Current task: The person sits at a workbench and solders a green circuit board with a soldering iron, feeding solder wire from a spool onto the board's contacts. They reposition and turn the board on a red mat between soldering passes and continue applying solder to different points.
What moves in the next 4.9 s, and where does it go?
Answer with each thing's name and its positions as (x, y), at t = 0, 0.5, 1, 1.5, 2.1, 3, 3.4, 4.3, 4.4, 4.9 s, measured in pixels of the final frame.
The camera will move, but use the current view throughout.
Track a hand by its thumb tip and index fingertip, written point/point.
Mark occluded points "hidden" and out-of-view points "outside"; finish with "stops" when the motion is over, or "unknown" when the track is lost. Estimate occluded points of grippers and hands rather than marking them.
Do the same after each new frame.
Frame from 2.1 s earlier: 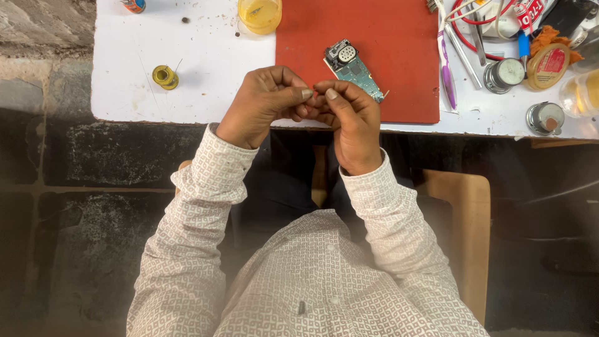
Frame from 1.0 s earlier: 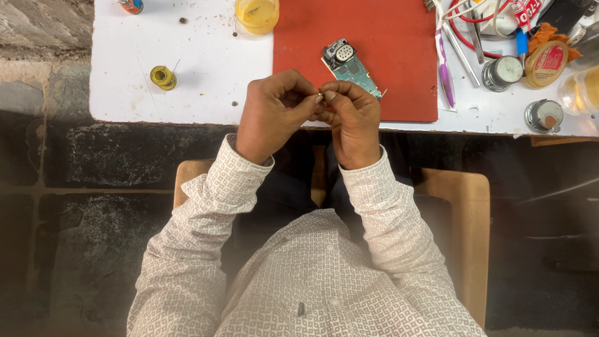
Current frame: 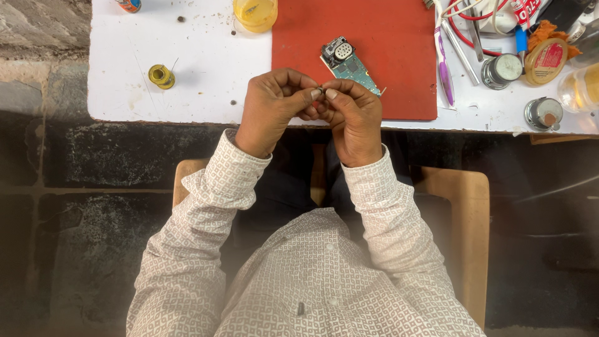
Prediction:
tiny round microphone component: (321, 90) (322, 89) (323, 90) (323, 90) (323, 91) (323, 96) (320, 93) (319, 94) (317, 95) (305, 91)
left hand: (315, 90)/(313, 87) (315, 92)/(315, 85) (317, 95)/(316, 87) (318, 96)/(319, 87) (318, 98)/(318, 89) (316, 100)/(315, 98) (316, 98)/(313, 96) (316, 97)/(313, 96) (314, 99)/(309, 98) (303, 93)/(300, 94)
right hand: (331, 92)/(328, 87) (332, 90)/(329, 88) (335, 91)/(329, 85) (331, 90)/(328, 84) (333, 90)/(327, 89) (342, 91)/(339, 91) (333, 89)/(327, 90) (330, 90)/(324, 94) (328, 90)/(323, 93) (342, 81)/(332, 88)

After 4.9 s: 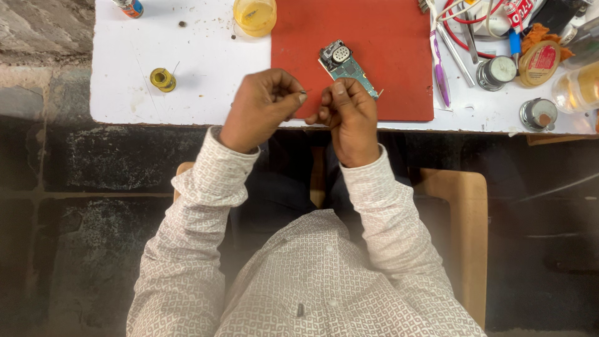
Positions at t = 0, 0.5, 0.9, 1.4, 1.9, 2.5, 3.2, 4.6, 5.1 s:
tiny round microphone component: (304, 94) (309, 104) (307, 108) (289, 102) (312, 103) (316, 102) (314, 101) (264, 91) hidden
left hand: (302, 96)/(299, 96) (306, 107)/(302, 107) (305, 111)/(299, 112) (286, 104)/(284, 102) (309, 106)/(305, 105) (314, 105)/(311, 103) (314, 104)/(310, 105) (261, 91)/(254, 92) (267, 90)/(261, 84)
right hand: (340, 83)/(330, 91) (315, 100)/(312, 105) (313, 104)/(311, 108) (326, 97)/(319, 98) (319, 105)/(316, 100) (323, 102)/(321, 100) (336, 94)/(326, 94) outside unknown

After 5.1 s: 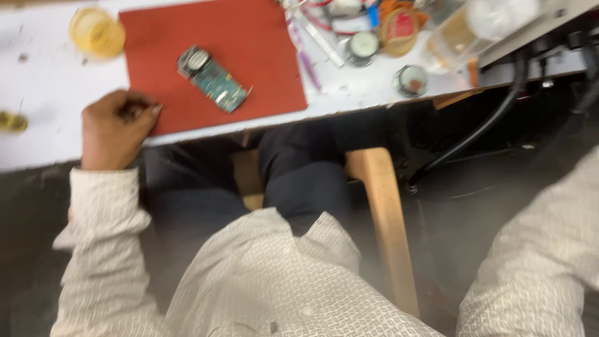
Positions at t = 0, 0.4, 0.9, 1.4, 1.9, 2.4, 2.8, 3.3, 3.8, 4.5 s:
black soldering iron: hidden hidden (329, 155) (313, 154) (311, 160) (307, 162) stops
left hand: (157, 107)/(150, 102) (172, 105)/(166, 104) (211, 89)/(168, 58) (244, 91)/(204, 55) (247, 89)/(201, 50) (247, 88)/(202, 52) stops

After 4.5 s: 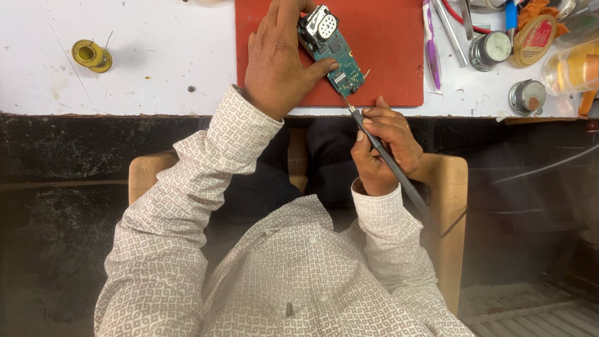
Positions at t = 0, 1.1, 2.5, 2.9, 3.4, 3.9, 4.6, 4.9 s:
black soldering iron: (390, 161) (392, 161) (394, 161) (393, 162) (409, 158) (435, 159) (434, 166) (425, 164)
left hand: (335, 65)/(311, 14) (333, 64)/(311, 13) (337, 64)/(316, 14) (336, 65)/(315, 15) (330, 64)/(309, 18) (326, 54)/(315, 27) (315, 108)/(332, 88) (317, 107)/(330, 89)
right hand: (361, 124)/(367, 124) (362, 128)/(369, 124) (364, 124)/(367, 122) (363, 127)/(367, 123) (375, 125)/(380, 121) (418, 136)/(424, 127) (413, 141)/(422, 134) (404, 141)/(413, 134)

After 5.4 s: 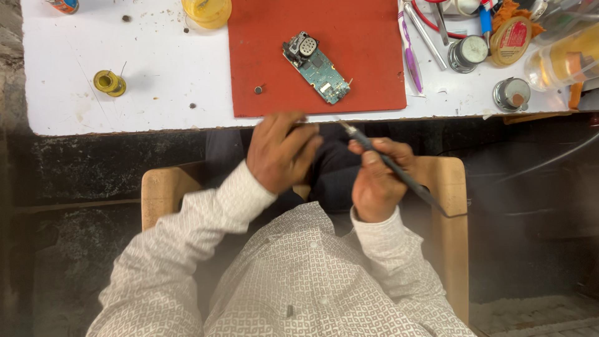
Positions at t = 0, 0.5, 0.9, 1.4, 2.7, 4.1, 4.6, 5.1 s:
black soldering iron: (388, 162) (257, 180) (197, 168) (157, 159) outside hidden (253, 63) (296, 70)
silver craft knife: (426, 37) (426, 37) (426, 37) (426, 37) (295, 24) (387, 137) (371, 138) (370, 141)
yellow flux tub: (207, 11) (207, 11) (207, 11) (207, 11) (243, 4) hidden (187, 30) (187, 30)
left hand: (317, 142)/(312, 129) (242, 164)/(260, 171) (194, 162)/(210, 165) (203, 143)/(177, 155) (247, 18)/outside unknown
right hand: (369, 154)/(380, 144) (249, 213)/(263, 155) (431, 92)/(431, 84) (456, 72)/(459, 67) (276, 19)/(272, 6) (376, 135)/(379, 125) (361, 138)/(363, 131) (360, 140)/(359, 138)

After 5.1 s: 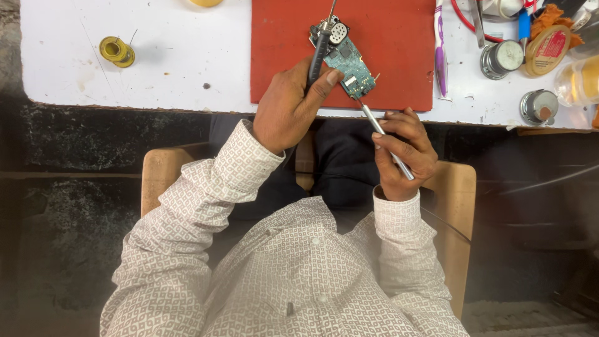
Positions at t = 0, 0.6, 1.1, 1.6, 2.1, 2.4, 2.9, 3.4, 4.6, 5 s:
black soldering iron: (317, 58) (317, 57) (317, 57) (317, 58) (318, 57) (317, 57) (318, 57) (318, 56) (302, 59) (365, 140)
silver craft knife: (386, 140) (378, 139) (380, 139) (379, 139) (386, 141) (389, 140) (390, 137) (392, 138) (473, 64) (473, 64)
left hand: (335, 73)/(329, 83) (334, 71)/(332, 79) (335, 71)/(330, 83) (336, 72)/(330, 83) (337, 71)/(328, 84) (337, 71)/(329, 85) (338, 71)/(329, 85) (336, 71)/(329, 84) (316, 63)/(342, 91) (362, 120)/(389, 120)
right hand: (374, 138)/(375, 136) (367, 143)/(365, 146) (364, 143)/(366, 146) (365, 144)/(367, 145) (368, 141)/(373, 142) (374, 137)/(380, 135) (378, 133)/(384, 128) (379, 132)/(385, 128) (398, 153)/(406, 146) (342, 197)/(371, 165)

